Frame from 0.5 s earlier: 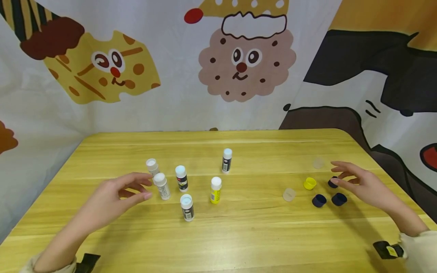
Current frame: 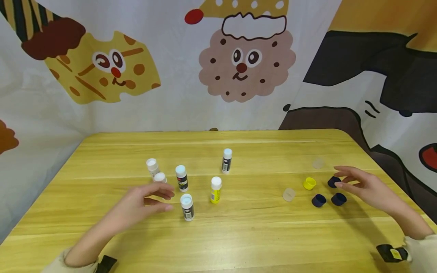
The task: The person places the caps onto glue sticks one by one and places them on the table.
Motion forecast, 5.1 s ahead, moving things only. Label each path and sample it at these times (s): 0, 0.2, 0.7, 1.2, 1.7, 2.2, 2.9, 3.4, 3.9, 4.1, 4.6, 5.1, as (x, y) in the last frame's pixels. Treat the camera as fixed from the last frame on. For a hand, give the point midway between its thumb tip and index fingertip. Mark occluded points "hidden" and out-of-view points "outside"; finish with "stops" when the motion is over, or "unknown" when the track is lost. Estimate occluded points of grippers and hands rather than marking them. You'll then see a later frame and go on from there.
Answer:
navy glue stick: (187, 208) (187, 208) (187, 208) (187, 207) (188, 207) (187, 207) (187, 203) (188, 199) (192, 195) (194, 192) (202, 176) (212, 165)
navy cap: (339, 199) (339, 199) (339, 199) (339, 199) (338, 200) (339, 199) (333, 183) (305, 174) (285, 168) (277, 167) (262, 167) (253, 160)
left hand: (175, 198) (180, 200) (189, 204) (190, 206) (191, 206) (190, 207) (191, 202) (194, 197) (200, 192) (204, 189) (214, 176) (222, 166)
right hand: (339, 177) (340, 178) (340, 186) (342, 194) (342, 199) (342, 198) (337, 184) (308, 176) (287, 171) (280, 169) (263, 169) (253, 163)

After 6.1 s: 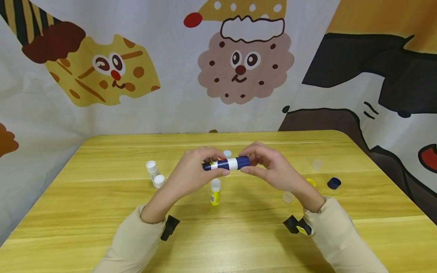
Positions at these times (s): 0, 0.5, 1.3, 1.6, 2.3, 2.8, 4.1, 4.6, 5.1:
navy cap: (243, 162) (241, 163) (238, 164) (239, 165) (237, 166) stops
right hand: (242, 165) (240, 166) (237, 167) (237, 168) (236, 170) (236, 171) stops

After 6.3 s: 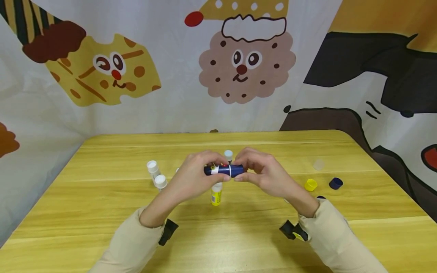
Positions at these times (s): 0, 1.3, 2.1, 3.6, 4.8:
navy glue stick: (220, 171) (219, 173) (218, 172) (259, 157) (298, 149)
navy cap: (237, 171) (237, 173) (238, 170) (280, 154) (316, 144)
left hand: (231, 173) (230, 174) (230, 174) (212, 170) (206, 179)
right hand: (235, 174) (234, 176) (236, 174) (281, 156) (317, 145)

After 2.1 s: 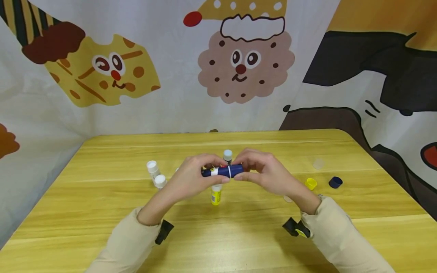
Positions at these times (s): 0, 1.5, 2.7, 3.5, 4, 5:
navy glue stick: (218, 171) (258, 157) (297, 148) (325, 144) (335, 146) (342, 153)
navy cap: (237, 170) (280, 154) (315, 144) (342, 139) (353, 142) (355, 144)
left hand: (229, 174) (212, 169) (205, 179) (196, 178) (181, 171) (149, 171)
right hand: (235, 174) (280, 155) (316, 144) (342, 137) (353, 139) (357, 141)

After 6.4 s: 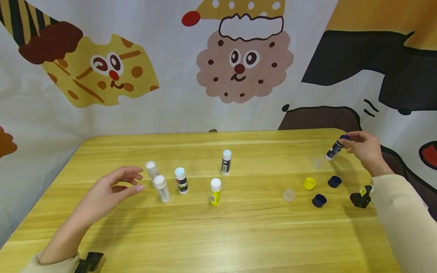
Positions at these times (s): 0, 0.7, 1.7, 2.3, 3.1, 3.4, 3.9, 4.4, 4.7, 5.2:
left hand: (143, 178) (150, 181) (156, 183) (156, 183) (160, 183) stops
right hand: (345, 138) (345, 137) (351, 138) (339, 144) (326, 152) (324, 154) (321, 156) (321, 159) (320, 160) (318, 159)

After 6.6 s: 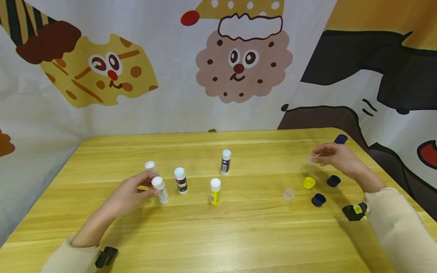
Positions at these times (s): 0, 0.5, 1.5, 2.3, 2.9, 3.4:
white glue stick: (160, 190) (161, 189) (170, 192) (182, 192) (193, 192) (207, 189)
clear plastic cap: (312, 159) (308, 158) (285, 167) (263, 167) (244, 172) (238, 180)
left hand: (161, 186) (161, 185) (175, 186) (190, 186) (202, 188) (217, 190)
right hand: (315, 156) (311, 156) (285, 167) (262, 168) (243, 174) (236, 181)

